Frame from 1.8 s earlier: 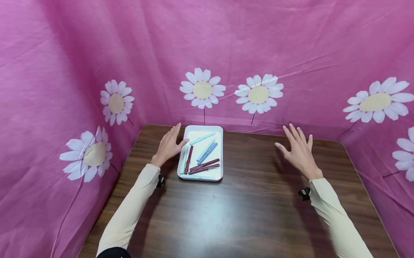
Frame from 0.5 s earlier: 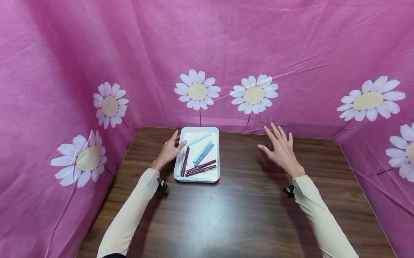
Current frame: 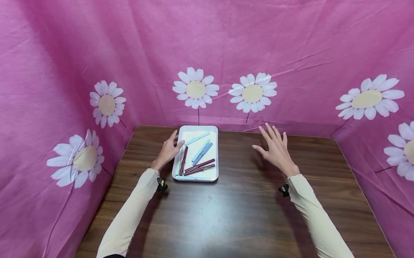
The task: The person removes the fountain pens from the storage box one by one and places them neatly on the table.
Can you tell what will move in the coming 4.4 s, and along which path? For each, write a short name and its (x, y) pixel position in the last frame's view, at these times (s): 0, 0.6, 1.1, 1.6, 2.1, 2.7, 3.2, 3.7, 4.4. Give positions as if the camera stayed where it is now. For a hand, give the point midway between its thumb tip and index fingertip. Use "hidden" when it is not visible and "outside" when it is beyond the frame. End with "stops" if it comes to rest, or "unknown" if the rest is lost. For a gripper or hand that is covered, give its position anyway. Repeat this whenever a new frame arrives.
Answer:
right hand: (262, 137) (260, 137) (257, 138) (250, 139) (245, 142) (240, 144) (237, 145) (233, 148) (226, 150)

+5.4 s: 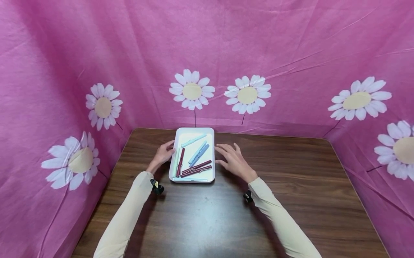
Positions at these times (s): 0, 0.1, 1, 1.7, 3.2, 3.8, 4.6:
dark red fountain pen: (196, 172) (196, 172) (196, 172) (196, 171) (195, 170) (197, 160) (208, 147)
right hand: (219, 155) (218, 155) (208, 163) (202, 170) (202, 172) (204, 163) (215, 153)

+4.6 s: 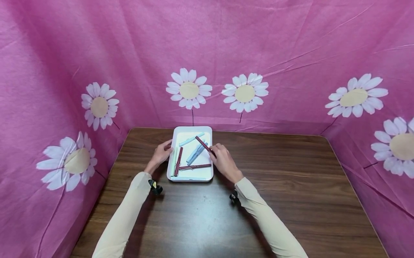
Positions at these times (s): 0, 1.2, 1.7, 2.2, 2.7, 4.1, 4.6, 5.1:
dark red fountain pen: (206, 146) (231, 145) (237, 149) (236, 151) (235, 152) hidden (236, 154) (236, 154)
right hand: (213, 152) (237, 152) (241, 156) (240, 159) (240, 159) (220, 149) (211, 153) (203, 159)

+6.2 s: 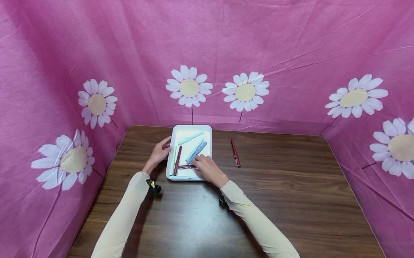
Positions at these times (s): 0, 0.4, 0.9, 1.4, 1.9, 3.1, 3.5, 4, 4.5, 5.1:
dark red fountain pen: (191, 166) (190, 167) (190, 167) (188, 165) (188, 163) (193, 168) (187, 164) (187, 164) (194, 165) (196, 158)
light blue fountain pen: (189, 177) (189, 177) (189, 177) (189, 177) (189, 177) (189, 177) (189, 177) (189, 177) (184, 172) (183, 166)

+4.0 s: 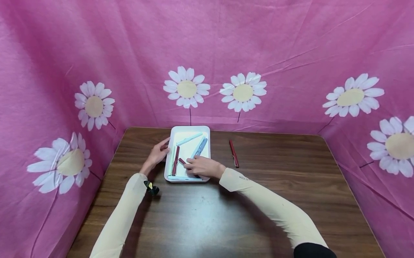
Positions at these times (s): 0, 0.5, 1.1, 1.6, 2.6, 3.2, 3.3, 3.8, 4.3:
dark red fountain pen: (186, 165) (192, 166) (194, 159) (204, 148) (221, 136) (236, 138) (240, 140) (244, 149) (242, 154)
light blue fountain pen: (185, 178) (182, 173) (182, 167) (186, 165) stops
right hand: (194, 172) (195, 166) (196, 161) (205, 149) (223, 135) (239, 133) (242, 135) (247, 144) (245, 149)

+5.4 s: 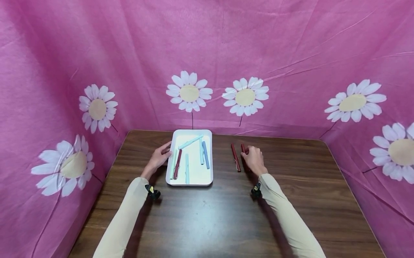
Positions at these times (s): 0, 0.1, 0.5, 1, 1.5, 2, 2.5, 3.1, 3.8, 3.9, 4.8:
light blue fountain pen: (187, 168) (187, 168) (187, 168) (187, 168) (187, 168) (187, 168) (187, 168) (188, 166) (189, 163) (189, 162) (209, 146)
right hand: (248, 154) (249, 153) (242, 144) (227, 143) (213, 145) (202, 150) (194, 159) (192, 168) (194, 166) (194, 165) (212, 149)

